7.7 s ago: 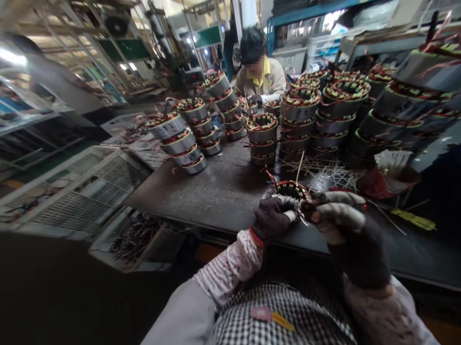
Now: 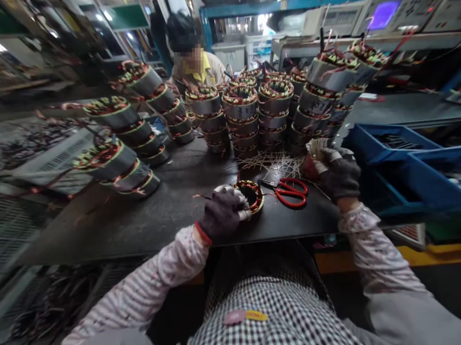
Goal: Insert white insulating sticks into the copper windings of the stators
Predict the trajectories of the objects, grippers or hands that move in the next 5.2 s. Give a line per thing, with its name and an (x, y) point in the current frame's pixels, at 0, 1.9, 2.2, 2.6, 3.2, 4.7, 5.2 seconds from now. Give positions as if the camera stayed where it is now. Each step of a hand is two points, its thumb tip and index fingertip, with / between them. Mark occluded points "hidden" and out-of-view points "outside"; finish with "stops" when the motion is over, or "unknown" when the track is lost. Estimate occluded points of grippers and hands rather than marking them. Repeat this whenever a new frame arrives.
white insulating stick: hidden (270, 226) (269, 229) (260, 219) (258, 214) hidden hidden
small dark hand tool: hidden (285, 238) (284, 244) (266, 226) hidden hidden hidden
left hand: (248, 213)/(245, 213) (248, 209)/(248, 201) (250, 211)/(248, 204) (250, 207)/(251, 203) (256, 211)/(256, 211) (238, 220)/(245, 212) (241, 222)/(252, 220)
right hand: (314, 163)/(318, 154) (283, 241)/(275, 235) (283, 247)/(275, 238) (265, 221)/(263, 213) (259, 213)/(258, 213) (252, 209)/(258, 191) unknown

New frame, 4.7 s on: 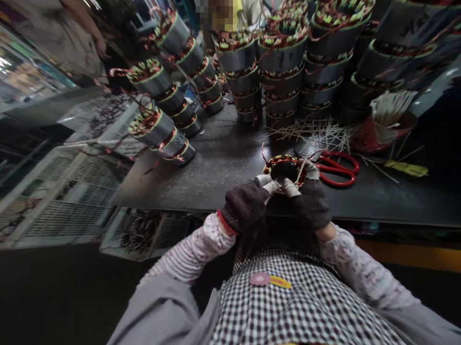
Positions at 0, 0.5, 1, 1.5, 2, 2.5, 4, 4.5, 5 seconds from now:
white insulating stick: hidden hidden (307, 195) (294, 192) (291, 182) hidden hidden hidden hidden
white insulating stick: hidden hidden hidden hidden hidden hidden (308, 196) (298, 202) (298, 200)
small dark hand tool: hidden hidden (317, 213) (299, 200) hidden hidden (320, 215) (307, 219) (309, 214)
left hand: (269, 190)/(277, 183) (273, 192)/(285, 191) (280, 183)/(283, 178) (282, 178)/(282, 175) (287, 184)/(289, 183) (286, 184)/(288, 181) (284, 184)/(293, 172) (281, 180)/(284, 164) (283, 181)/(284, 167)

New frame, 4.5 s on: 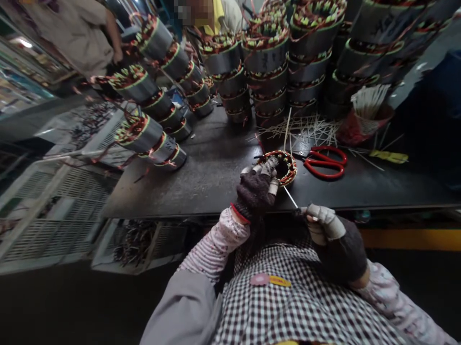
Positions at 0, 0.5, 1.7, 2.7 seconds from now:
small dark hand tool: (301, 213) (303, 208) (296, 200) (294, 190)
left hand: (274, 178)/(276, 162) (276, 179)/(275, 165) (278, 182)/(280, 170) (279, 181)/(278, 175)
right hand: (308, 220)/(294, 205) (308, 217)/(301, 206) (299, 208)/(292, 202) (292, 190)/(290, 186)

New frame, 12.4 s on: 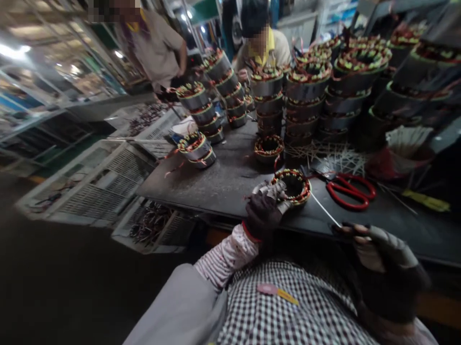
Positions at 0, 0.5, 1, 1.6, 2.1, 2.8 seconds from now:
white insulating stick: hidden (327, 246) (311, 221) (302, 202) (303, 204) hidden
small dark hand tool: hidden (341, 242) (325, 241) hidden hidden hidden
left hand: (291, 204)/(284, 188) (296, 203)/(298, 198) (293, 200)/(292, 193) (297, 200)/(296, 202) (298, 203)/(298, 202) (304, 214)/(304, 210)

